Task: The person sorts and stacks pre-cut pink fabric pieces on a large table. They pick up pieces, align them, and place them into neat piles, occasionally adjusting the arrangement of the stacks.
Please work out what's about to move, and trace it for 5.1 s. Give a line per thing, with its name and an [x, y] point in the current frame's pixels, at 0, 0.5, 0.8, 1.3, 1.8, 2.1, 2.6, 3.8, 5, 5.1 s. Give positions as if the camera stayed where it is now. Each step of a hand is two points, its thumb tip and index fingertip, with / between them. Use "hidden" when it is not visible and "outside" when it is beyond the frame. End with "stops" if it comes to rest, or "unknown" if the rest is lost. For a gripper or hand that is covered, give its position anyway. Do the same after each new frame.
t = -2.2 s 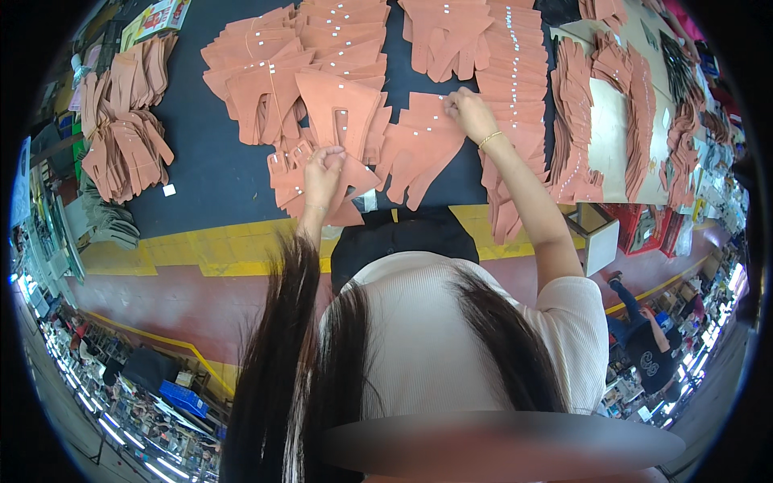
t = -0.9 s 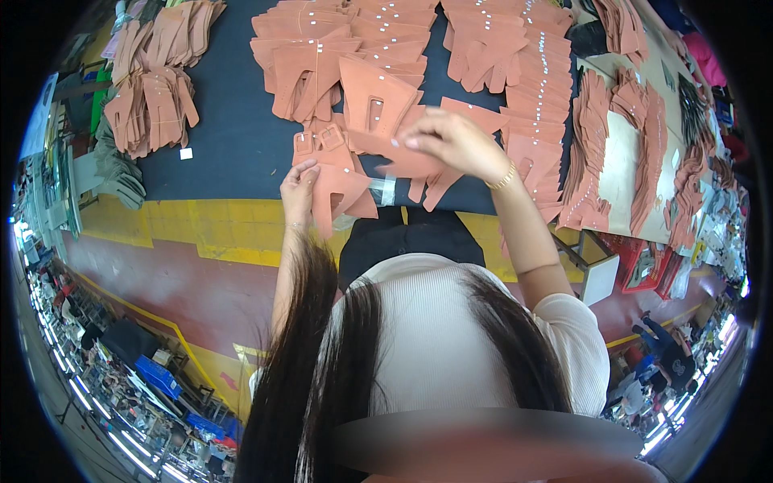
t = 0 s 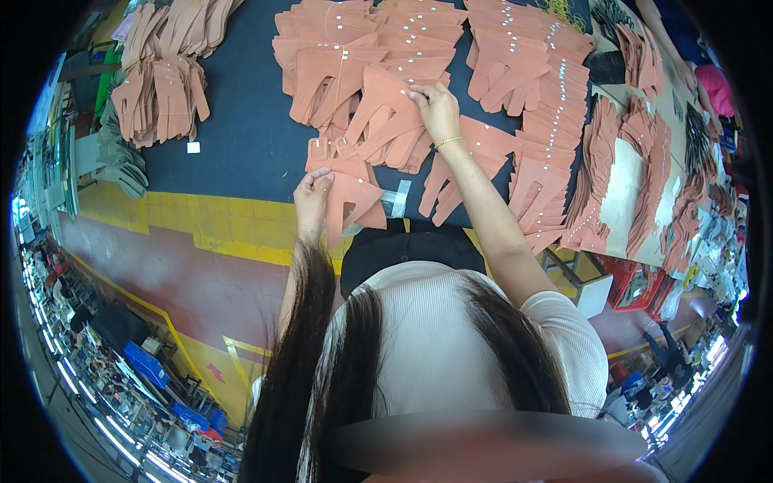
pink slotted fabric piece: [353, 196] [356, 191] [360, 187] [365, 183] [371, 186] [382, 180] [392, 133] [389, 134] [383, 133] [382, 132]
pink slotted fabric piece: [393, 103] [404, 93] [502, 67] [501, 64] [507, 69] stops
pink slotted fabric piece: [388, 93] [397, 94] [497, 66] [497, 63] hidden hidden hidden hidden hidden hidden
left hand: [330, 176]/[328, 170] [335, 171]/[333, 165] [340, 167]/[338, 162] [344, 164]/[341, 160] [350, 164]/[346, 160] [363, 161]/[357, 150] [373, 120]/[357, 99] [367, 117]/[357, 112] stops
right hand: [411, 94]/[414, 87] [421, 103]/[423, 101] [513, 53]/[514, 52] [513, 58]/[515, 56] [516, 75]/[522, 70] [492, 132]/[496, 123] [487, 144]/[490, 134] [470, 167]/[474, 158] [472, 158]/[474, 146] [486, 160]/[489, 151]

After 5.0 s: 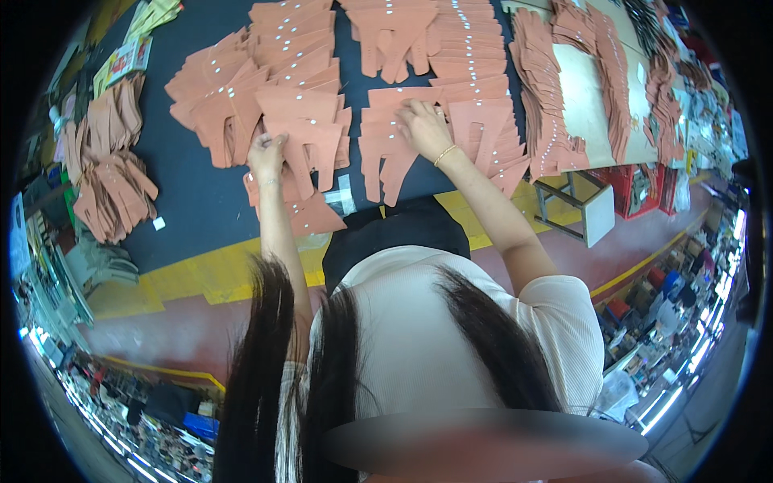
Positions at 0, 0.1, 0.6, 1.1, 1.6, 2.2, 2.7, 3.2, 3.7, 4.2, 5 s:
pink slotted fabric piece: [309, 140] [308, 139] [309, 140] [299, 148] [218, 211] [226, 211] [229, 205] [233, 199] [236, 189] [248, 170] [296, 164]
pink slotted fabric piece: [481, 121] [481, 121] [481, 121] [471, 136] [293, 118] [300, 113] [298, 118] [391, 32] stops
pink slotted fabric piece: [300, 107] [300, 107] [300, 107] [300, 107] [300, 107] [300, 107] [291, 110] [390, 30] [394, 31] hidden hidden
left hand: [284, 134]/[276, 135] [283, 134]/[276, 137] [284, 135]/[275, 136] [275, 150]/[269, 151] [201, 220]/[200, 223] [209, 223]/[208, 226] [209, 217]/[207, 220] [213, 211]/[212, 214] [215, 198]/[212, 200] [225, 178]/[221, 181] [266, 168]/[264, 168]
right hand: [403, 126]/[400, 113] [417, 122]/[416, 111] [483, 112]/[483, 100] [475, 129]/[476, 125] [298, 103]/[302, 92] [309, 99]/[319, 89] [310, 111]/[320, 100] [401, 20]/[408, 16] [442, 30]/[448, 31] [485, 112]/[487, 97] [487, 114]/[489, 99]

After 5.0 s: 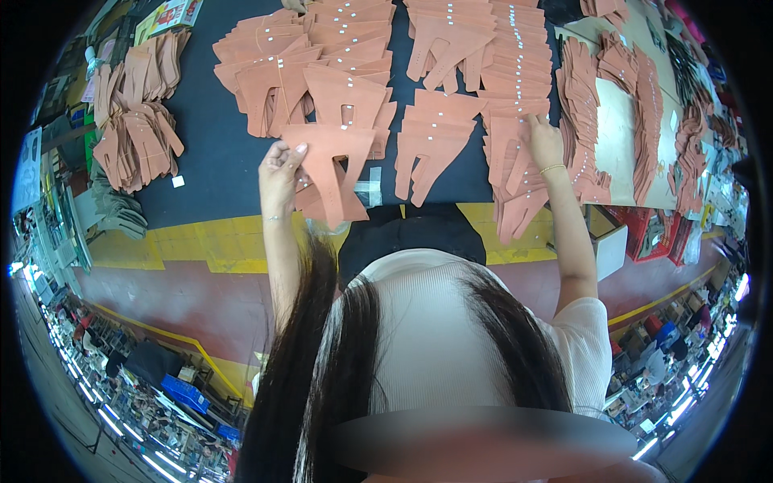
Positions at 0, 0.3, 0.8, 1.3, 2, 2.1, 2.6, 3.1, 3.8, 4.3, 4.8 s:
pink slotted fabric piece: [333, 146] [352, 121] [358, 122] [350, 122] [352, 121] [357, 121] [403, 122] [393, 123] [443, 49] stops
pink slotted fabric piece: [515, 135] [515, 135] [515, 135] [515, 135] [515, 135] [520, 142] [413, 128] [414, 129] [448, 51] [443, 48] [449, 44]
left hand: [302, 144]/[300, 144] [328, 115]/[320, 117] [359, 129]/[336, 109] [329, 128]/[310, 118] [326, 120]/[320, 120] [331, 120]/[330, 122] [345, 103]/[382, 98] [381, 131]/[384, 107] [348, 125]/[348, 115] [314, 131]/[310, 125] [323, 108]/[312, 106]
right hand: [524, 134]/[528, 119] [522, 136]/[529, 122] [523, 135]/[527, 121] [523, 135]/[532, 122] [529, 134]/[534, 130] [529, 138]/[532, 136] [447, 123]/[443, 115] [447, 120]/[445, 101] [458, 34]/[461, 30] [458, 33]/[462, 28] [449, 80]/[450, 74]

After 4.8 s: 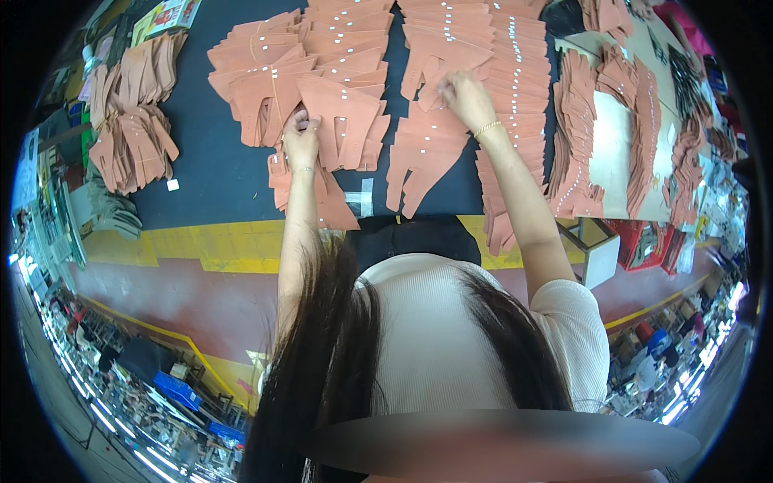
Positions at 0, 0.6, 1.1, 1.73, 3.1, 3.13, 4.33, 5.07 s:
pink slotted fabric piece: [420, 162] [420, 162] [420, 162] [413, 167] [333, 111] [334, 110] [436, 74] [436, 74]
pink slotted fabric piece: hidden hidden hidden hidden [396, 181] [396, 181] [415, 196] [427, 160]
left hand: [317, 117]/[306, 114] [321, 106]/[305, 102] [318, 106]/[298, 97] [391, 160]/[382, 147] [391, 232]/[385, 223] [391, 232]/[384, 224] [404, 225]/[399, 220] [406, 171]/[396, 160]
right hand: [445, 92]/[446, 86] [429, 142]/[433, 121] [426, 164]/[427, 147] [439, 156]/[442, 151] [352, 96]/[364, 91] [354, 97]/[365, 91] [449, 75]/[452, 67] [438, 122]/[439, 114]

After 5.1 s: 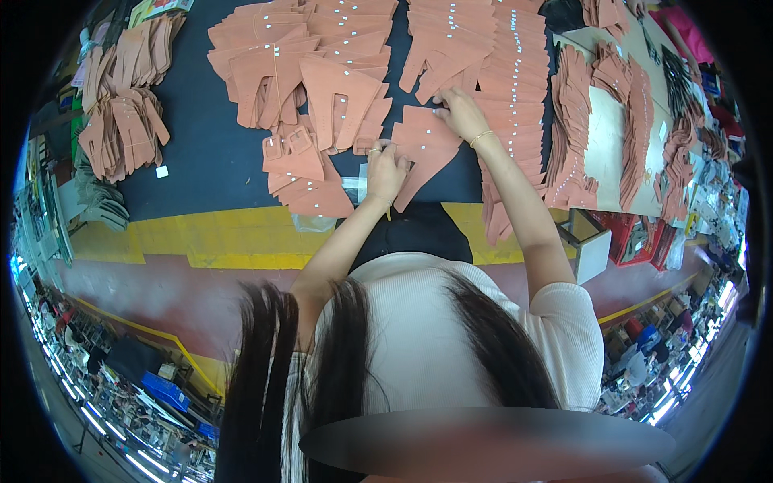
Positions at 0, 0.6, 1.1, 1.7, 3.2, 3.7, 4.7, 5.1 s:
pink slotted fabric piece: [425, 147] [419, 158] [427, 206] [433, 243] [441, 215] [433, 213] [389, 200] [363, 173]
pink slotted fabric piece: [341, 87] [340, 85] [338, 86] [417, 147] [442, 55] [448, 54] stops
pink slotted fabric piece: [426, 140] [426, 140] [426, 140] [426, 140] [440, 59] hidden hidden hidden
pink slotted fabric piece: hidden hidden hidden [344, 86] [344, 86] [343, 85] [390, 129] [422, 131]
left hand: [404, 157]/[394, 146] [408, 160]/[404, 153] [414, 216]/[420, 208] [426, 249]/[433, 243] [425, 228]/[429, 220] [421, 222]/[426, 215] [382, 205]/[384, 202] [356, 172]/[357, 166]
right hand: [437, 109]/[438, 102] [350, 80]/[351, 67] [348, 85]/[341, 69] [423, 139]/[425, 130] [458, 39]/[462, 37] [380, 86]/[383, 77] [400, 124]/[399, 113] [431, 129]/[433, 121]

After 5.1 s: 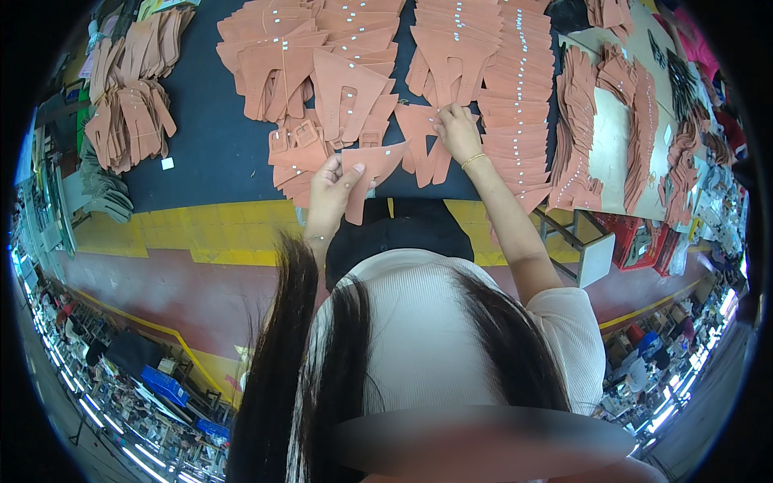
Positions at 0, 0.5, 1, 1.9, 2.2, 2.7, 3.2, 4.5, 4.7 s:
pink slotted fabric piece: [368, 167] [383, 172] [379, 173] [347, 87] [349, 81] [352, 86] [440, 130] [451, 79] [453, 78]
pink slotted fabric piece: [428, 128] [427, 141] [431, 142] [430, 150] [443, 94] [446, 58] [445, 54] hidden hidden
pink slotted fabric piece: [431, 136] [431, 136] [431, 136] [436, 152] [449, 95] [447, 62] [445, 60] hidden hidden
pink slotted fabric piece: [349, 80] [349, 80] [349, 80] [349, 80] [353, 73] [356, 77] [446, 121] [455, 71] [458, 69]
left hand: [361, 166]/[362, 159] [364, 171]/[366, 167] [365, 172]/[367, 168] [324, 73]/[312, 72] [322, 74]/[308, 73] [337, 88]/[327, 88] [415, 117]/[409, 112] [432, 70]/[415, 62] [437, 72]/[418, 62]
right hand: [436, 127]/[439, 119] [438, 134]/[443, 129] [444, 128]/[448, 120] [445, 140]/[451, 135] [457, 86]/[461, 84] [460, 49]/[464, 46] [455, 56]/[455, 53] [480, 76]/[478, 75] [479, 82]/[476, 81]

